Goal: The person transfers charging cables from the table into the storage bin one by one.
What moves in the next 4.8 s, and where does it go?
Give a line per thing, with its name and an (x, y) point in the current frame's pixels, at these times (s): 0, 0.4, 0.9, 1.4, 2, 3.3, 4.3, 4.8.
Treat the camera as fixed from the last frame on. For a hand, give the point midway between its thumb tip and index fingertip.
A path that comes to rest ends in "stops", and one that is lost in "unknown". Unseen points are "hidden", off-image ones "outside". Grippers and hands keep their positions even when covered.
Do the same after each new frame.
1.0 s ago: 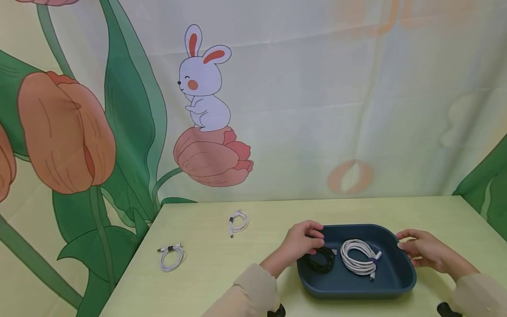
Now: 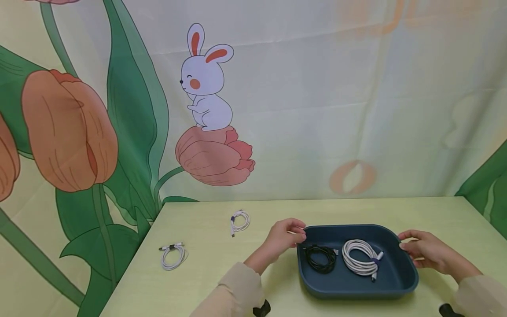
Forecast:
left hand: (294, 223) (289, 222) (282, 222) (276, 221) (268, 220) (249, 223) (238, 220) (235, 219)

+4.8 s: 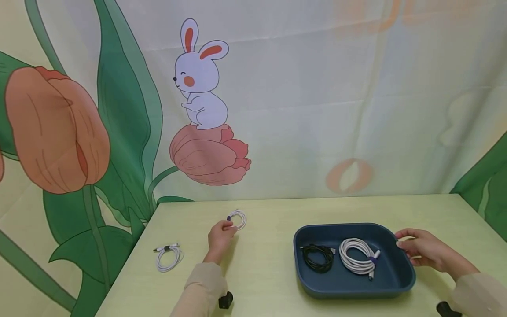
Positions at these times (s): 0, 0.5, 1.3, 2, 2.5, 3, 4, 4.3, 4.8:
small white coiled cable with purple tie: (236, 220) (236, 221) (236, 221) (236, 221) (236, 222) (238, 225) (240, 228) (240, 231) (240, 234)

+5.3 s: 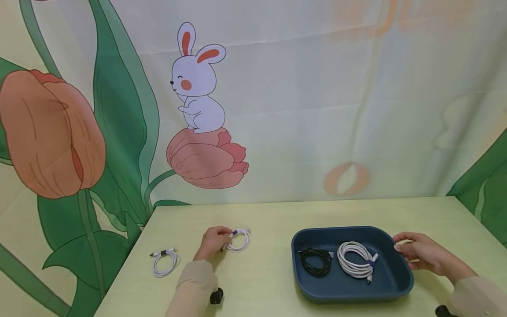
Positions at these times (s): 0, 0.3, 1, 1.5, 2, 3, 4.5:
small white coiled cable with purple tie: (239, 240) (241, 240) (245, 241) (246, 239) (250, 237) (260, 235) (281, 240)
left hand: (229, 228) (231, 228) (235, 226) (236, 224) (238, 223) (248, 221) (266, 225)

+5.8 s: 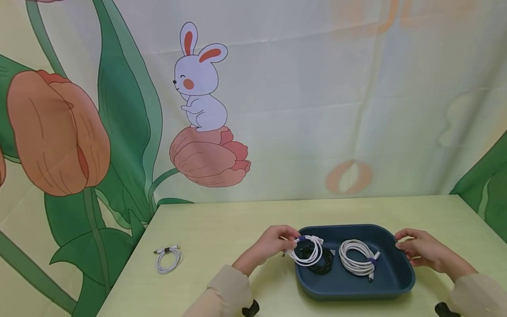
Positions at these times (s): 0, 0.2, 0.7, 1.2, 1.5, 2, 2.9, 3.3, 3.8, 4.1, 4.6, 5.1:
small white coiled cable with purple tie: (307, 250) (310, 252) (317, 256) (322, 262) (326, 265) (327, 272) (327, 279) stops
left hand: (288, 232) (291, 233) (298, 236) (302, 240) (306, 242) (309, 247) (310, 254) (311, 256) (312, 257) stops

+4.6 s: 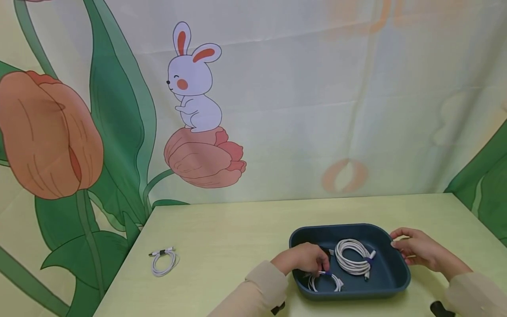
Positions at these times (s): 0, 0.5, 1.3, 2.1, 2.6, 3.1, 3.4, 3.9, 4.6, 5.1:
left hand: (308, 260) (309, 260) (313, 255) (311, 252) (306, 251) (299, 248) (293, 247) (284, 245) (275, 245) (267, 243)

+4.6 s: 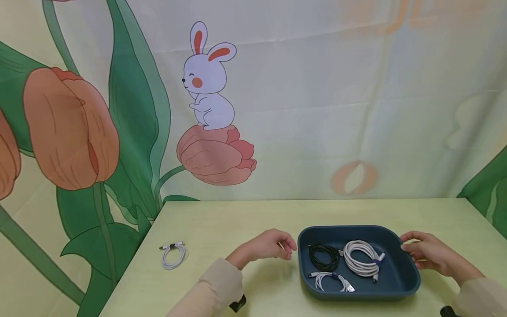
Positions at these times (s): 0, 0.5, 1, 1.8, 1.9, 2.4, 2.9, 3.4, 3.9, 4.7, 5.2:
left hand: (283, 243) (275, 241) (263, 241) (248, 237) (246, 236) (240, 234) (235, 232) (228, 229) (219, 227) (210, 227) (202, 227)

